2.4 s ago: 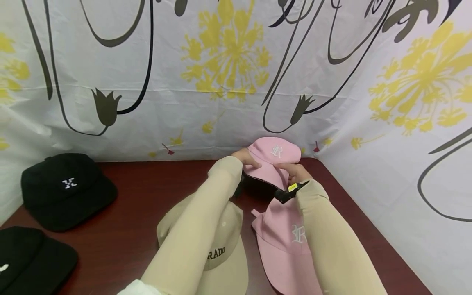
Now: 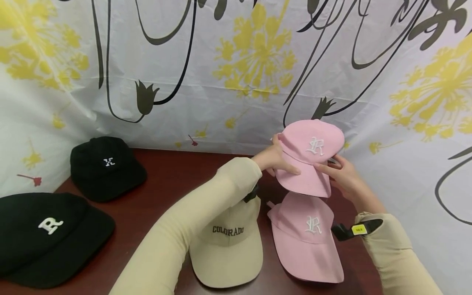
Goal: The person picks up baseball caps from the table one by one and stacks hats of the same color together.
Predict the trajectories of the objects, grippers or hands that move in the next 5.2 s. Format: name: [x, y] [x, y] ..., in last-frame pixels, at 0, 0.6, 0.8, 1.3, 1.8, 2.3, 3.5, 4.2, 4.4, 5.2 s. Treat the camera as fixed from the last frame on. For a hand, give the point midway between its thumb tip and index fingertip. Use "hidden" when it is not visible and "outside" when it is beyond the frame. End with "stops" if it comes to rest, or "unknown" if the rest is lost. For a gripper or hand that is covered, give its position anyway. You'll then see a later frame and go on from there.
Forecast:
pink cap with white ornate letter: [310, 156] [316, 174] [318, 184] [317, 210] [314, 219] [314, 222] [312, 224] [308, 223] stops
left hand: [293, 152] [296, 172] [297, 180] [297, 207] [295, 217] [295, 221] [295, 225] [290, 194] [275, 185] [213, 174]
right hand: [324, 157] [330, 178] [336, 187] [335, 211] [333, 222] [331, 226] [331, 231] [330, 202] [314, 194] [237, 172]

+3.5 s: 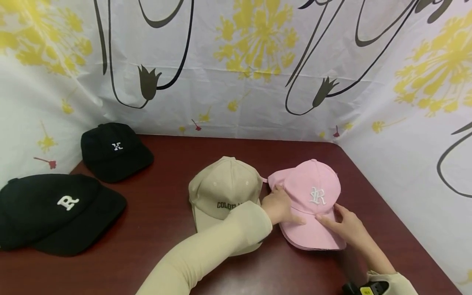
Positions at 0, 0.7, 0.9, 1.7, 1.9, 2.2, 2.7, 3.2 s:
left hand: [295, 203] [290, 174] [276, 165] [215, 156] [197, 158] [171, 163] [135, 173] unknown
right hand: [330, 209] [329, 181] [313, 173] [238, 153] [224, 153] [199, 157] [171, 163] unknown

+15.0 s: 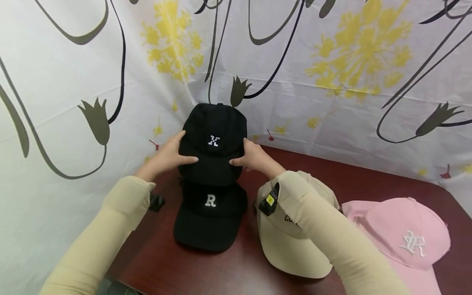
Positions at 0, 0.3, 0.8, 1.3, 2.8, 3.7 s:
black cap with white X: [213, 143] [214, 156] [214, 175] [213, 191] [212, 203] hidden
left hand: [194, 143] [195, 155] [195, 173] [195, 186] [199, 199] unknown
right hand: [241, 148] [241, 162] [242, 179] [240, 194] [242, 205] unknown

